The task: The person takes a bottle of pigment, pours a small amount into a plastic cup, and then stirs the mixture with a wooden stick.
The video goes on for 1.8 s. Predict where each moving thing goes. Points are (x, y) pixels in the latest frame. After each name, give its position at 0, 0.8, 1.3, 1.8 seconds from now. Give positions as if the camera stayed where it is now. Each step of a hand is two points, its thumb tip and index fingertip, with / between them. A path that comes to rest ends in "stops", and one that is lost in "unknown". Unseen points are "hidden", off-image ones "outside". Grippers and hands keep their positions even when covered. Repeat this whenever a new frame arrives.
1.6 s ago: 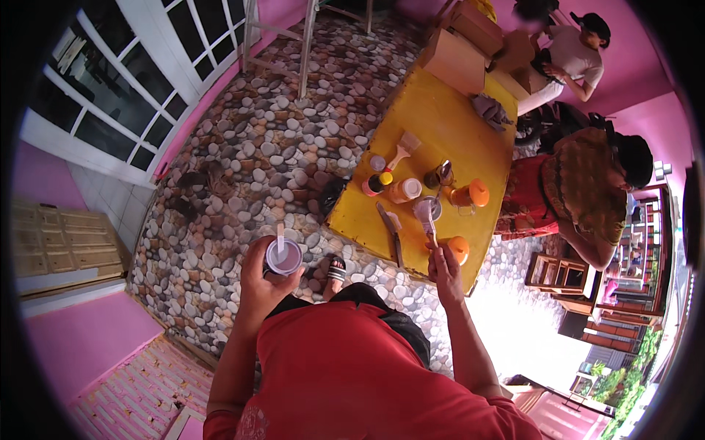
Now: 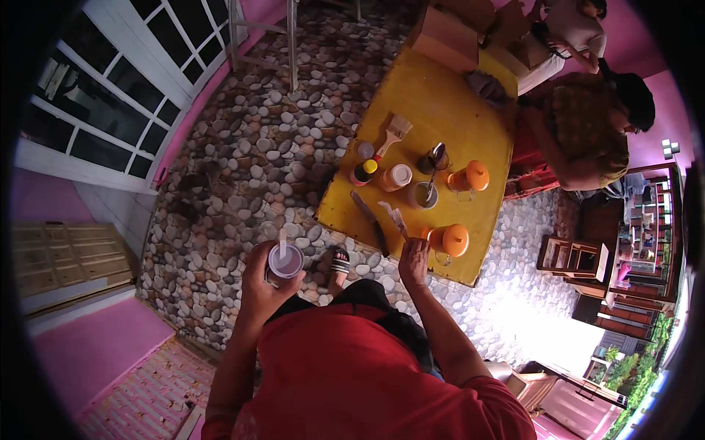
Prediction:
small paint-stained paintbrush: (401, 224) (397, 222) (389, 210) (409, 223)
right hand: (407, 244)/(410, 240) (406, 239)/(410, 238) (400, 225)/(402, 218) (416, 242)/(415, 236)

